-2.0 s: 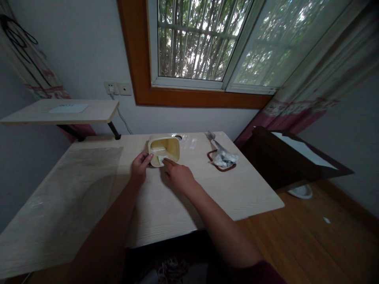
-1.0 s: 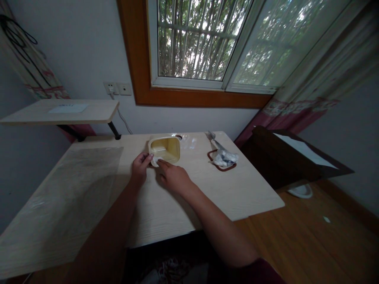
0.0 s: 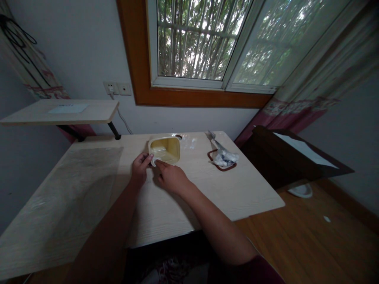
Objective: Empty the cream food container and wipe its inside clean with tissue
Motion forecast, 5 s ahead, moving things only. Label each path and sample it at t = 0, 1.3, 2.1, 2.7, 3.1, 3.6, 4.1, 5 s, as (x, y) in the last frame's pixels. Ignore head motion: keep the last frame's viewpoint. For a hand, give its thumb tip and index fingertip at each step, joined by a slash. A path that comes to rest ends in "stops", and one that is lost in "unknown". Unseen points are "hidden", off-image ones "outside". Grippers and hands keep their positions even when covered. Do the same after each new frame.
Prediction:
white tissue: (154, 162) (153, 162) (150, 160) (150, 160) (152, 153) (151, 153) (151, 153) (153, 156)
right hand: (160, 176)/(155, 162) (160, 174)/(155, 164) (153, 164)/(154, 163) (150, 161)/(154, 160) (151, 160)/(155, 158) (149, 160)/(154, 157) (150, 159)/(155, 158) (154, 165)/(157, 164)

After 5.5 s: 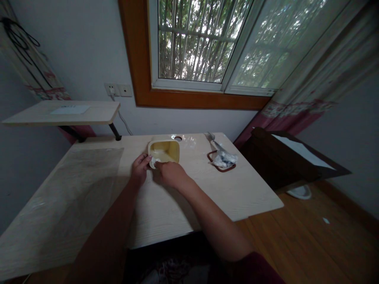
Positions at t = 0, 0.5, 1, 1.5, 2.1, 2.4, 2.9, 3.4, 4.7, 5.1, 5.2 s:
cream food container: (163, 154) (164, 154) (162, 150) (162, 144) (157, 148) (156, 152) (159, 155) stops
white tissue: (153, 161) (161, 162) (161, 159) (158, 156) (149, 162) (146, 167) (150, 170) (147, 166) (156, 155) hidden hidden
left hand: (151, 156)/(149, 160) (152, 156)/(150, 158) (145, 151)/(144, 153) (151, 152)/(150, 157) (142, 151)/(142, 158) (139, 150)/(138, 158) (145, 154)/(143, 160) (142, 153)/(140, 159) (147, 156)/(145, 163) (146, 153)/(143, 161) (146, 152)/(143, 160)
right hand: (161, 173)/(157, 168) (168, 172)/(164, 165) (166, 167)/(163, 161) (161, 161)/(160, 159) (149, 167)/(146, 160) (152, 175)/(148, 171) (157, 175)/(155, 174) (151, 168)/(151, 168) (155, 163)/(158, 162) (153, 159)/(155, 147) (153, 159)/(155, 146)

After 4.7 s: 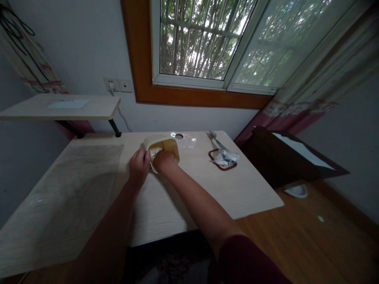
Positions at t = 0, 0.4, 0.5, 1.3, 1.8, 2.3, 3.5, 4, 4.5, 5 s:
left hand: (148, 153)/(146, 160) (147, 150)/(144, 158) (148, 149)/(144, 157) (150, 143)/(147, 153) (148, 143)/(145, 152) (147, 144)/(144, 153) (148, 144)/(145, 153) (148, 145)/(145, 154) (147, 148)/(145, 156) (147, 148)/(144, 156)
right hand: (156, 161)/(158, 159) (154, 157)/(156, 144) (154, 157)/(156, 144) (154, 160)/(157, 159) (152, 161)/(155, 159) (147, 166)/(144, 149) (156, 160)/(157, 158) unknown

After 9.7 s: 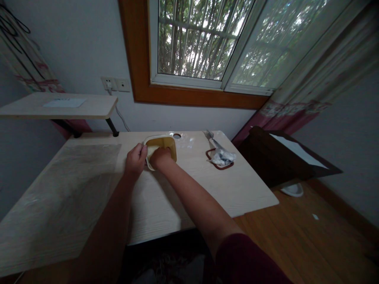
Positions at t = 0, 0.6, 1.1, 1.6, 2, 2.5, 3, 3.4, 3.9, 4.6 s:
white tissue: hidden hidden hidden (149, 150) (148, 161) (149, 164) (152, 157) (154, 152) stops
right hand: (151, 158)/(156, 156) (153, 154)/(156, 153) (153, 156)/(157, 155) (150, 159)/(150, 158) (152, 166)/(152, 164) (153, 177)/(152, 173) unknown

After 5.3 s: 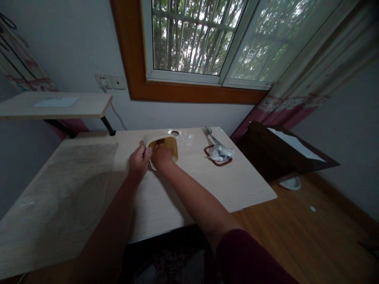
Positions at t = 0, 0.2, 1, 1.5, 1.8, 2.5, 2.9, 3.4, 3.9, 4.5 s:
white tissue: hidden hidden (152, 150) (155, 155) (156, 164) (155, 152) (157, 151) (157, 152) (153, 152) (149, 161)
right hand: (155, 150)/(158, 146) (155, 150)/(158, 146) (151, 158)/(154, 158) (154, 167)/(151, 165) (165, 175)/(157, 169) (152, 164)/(156, 163) (156, 159)/(159, 159) (157, 159)/(160, 159) (152, 164)/(152, 161) (154, 168)/(150, 166)

